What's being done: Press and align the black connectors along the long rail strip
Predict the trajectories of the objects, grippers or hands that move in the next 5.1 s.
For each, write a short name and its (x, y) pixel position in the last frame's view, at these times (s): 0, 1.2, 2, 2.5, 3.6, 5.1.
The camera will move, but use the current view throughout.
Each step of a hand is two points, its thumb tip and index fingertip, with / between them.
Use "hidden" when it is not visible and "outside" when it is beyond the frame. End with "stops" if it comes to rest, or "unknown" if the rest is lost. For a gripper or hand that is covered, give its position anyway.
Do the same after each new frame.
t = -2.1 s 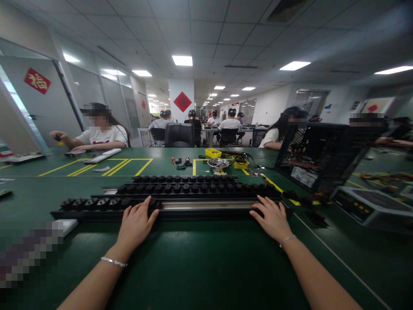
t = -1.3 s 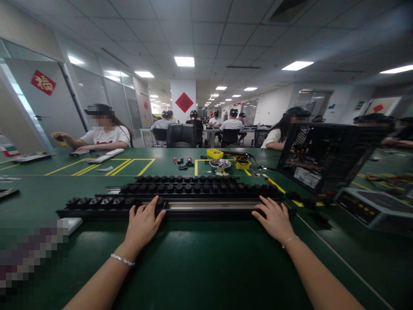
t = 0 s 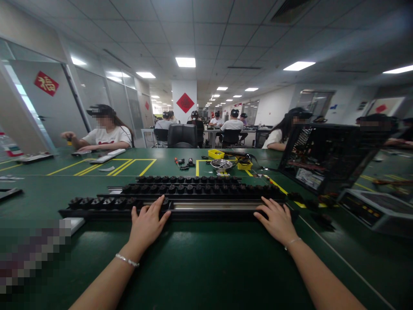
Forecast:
black round connector: (166, 203) (168, 204) (173, 203) (173, 204) (177, 204) (186, 204)
left hand: (168, 212)/(162, 196) (169, 213)/(164, 201) (174, 212)/(168, 201) (176, 213)/(169, 201) (181, 213)/(173, 201) (188, 213)/(182, 201)

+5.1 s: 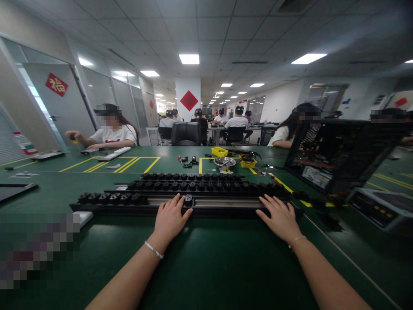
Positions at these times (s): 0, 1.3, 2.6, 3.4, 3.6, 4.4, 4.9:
black round connector: (189, 200) (194, 200) (198, 200) (201, 200) (202, 200) stops
left hand: (190, 209)/(185, 198) (195, 212)/(188, 197) (200, 211)/(194, 197) (201, 211)/(196, 197) (203, 211)/(197, 197) (204, 212)/(200, 198) (205, 213)/(201, 198)
right hand: (257, 210)/(259, 199) (257, 210)/(259, 199) (257, 210)/(259, 199) (257, 210)/(259, 199) (257, 210)/(259, 199) (257, 212)/(258, 199) (236, 217)/(230, 204)

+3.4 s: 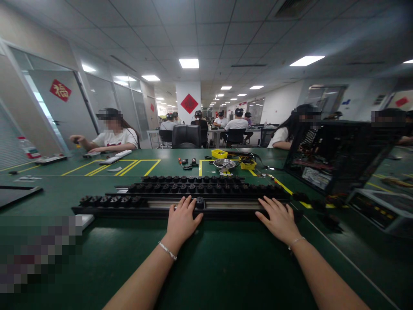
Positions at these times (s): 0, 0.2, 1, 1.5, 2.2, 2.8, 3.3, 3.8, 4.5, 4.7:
black round connector: (201, 202) (201, 202) (203, 203) (204, 202) (206, 202) (207, 202) (210, 203) (211, 202) (212, 202) (214, 203)
right hand: (257, 212)/(258, 201) (257, 212)/(259, 201) (256, 214)/(258, 201) (235, 219)/(230, 207) (217, 218)/(209, 209) (218, 219)/(211, 208) (220, 219)/(213, 208) (221, 219)/(214, 209) (224, 220)/(216, 208) (225, 220)/(217, 208)

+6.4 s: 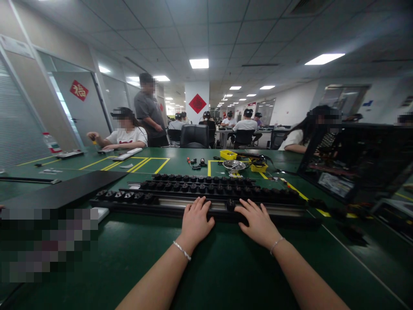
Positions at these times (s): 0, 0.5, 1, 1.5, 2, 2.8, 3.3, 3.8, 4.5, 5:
black round connector: (230, 204) (232, 204) (234, 204) (235, 204) (237, 204) (238, 204) stops

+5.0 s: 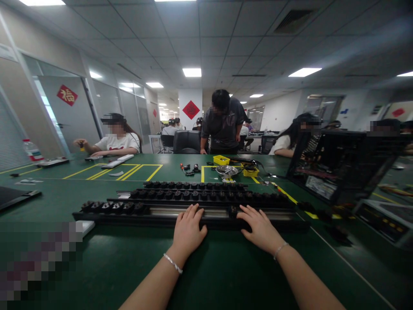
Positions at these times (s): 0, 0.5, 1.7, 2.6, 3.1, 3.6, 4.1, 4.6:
black round connector: (233, 210) (234, 211) (237, 211) (239, 210) (240, 210) (240, 209) (242, 210) (244, 210)
right hand: (245, 230)/(236, 220) (246, 230)/(237, 220) (233, 212)/(235, 207) (234, 210)/(236, 210) (235, 211)/(237, 208) (236, 211)/(237, 206) (239, 211)/(240, 205) (241, 212)/(242, 205)

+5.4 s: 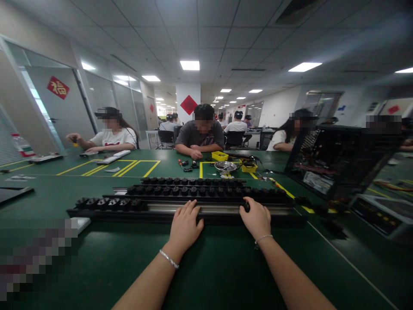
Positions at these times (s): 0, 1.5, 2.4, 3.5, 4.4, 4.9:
black round connector: (247, 205) (257, 206) (260, 206) (264, 206) (267, 206) (268, 206)
right hand: (244, 207)/(244, 199) (254, 207)/(254, 199) (257, 206)/(257, 199) (261, 207)/(261, 200) (264, 206)/(265, 200) (265, 206)/(265, 200)

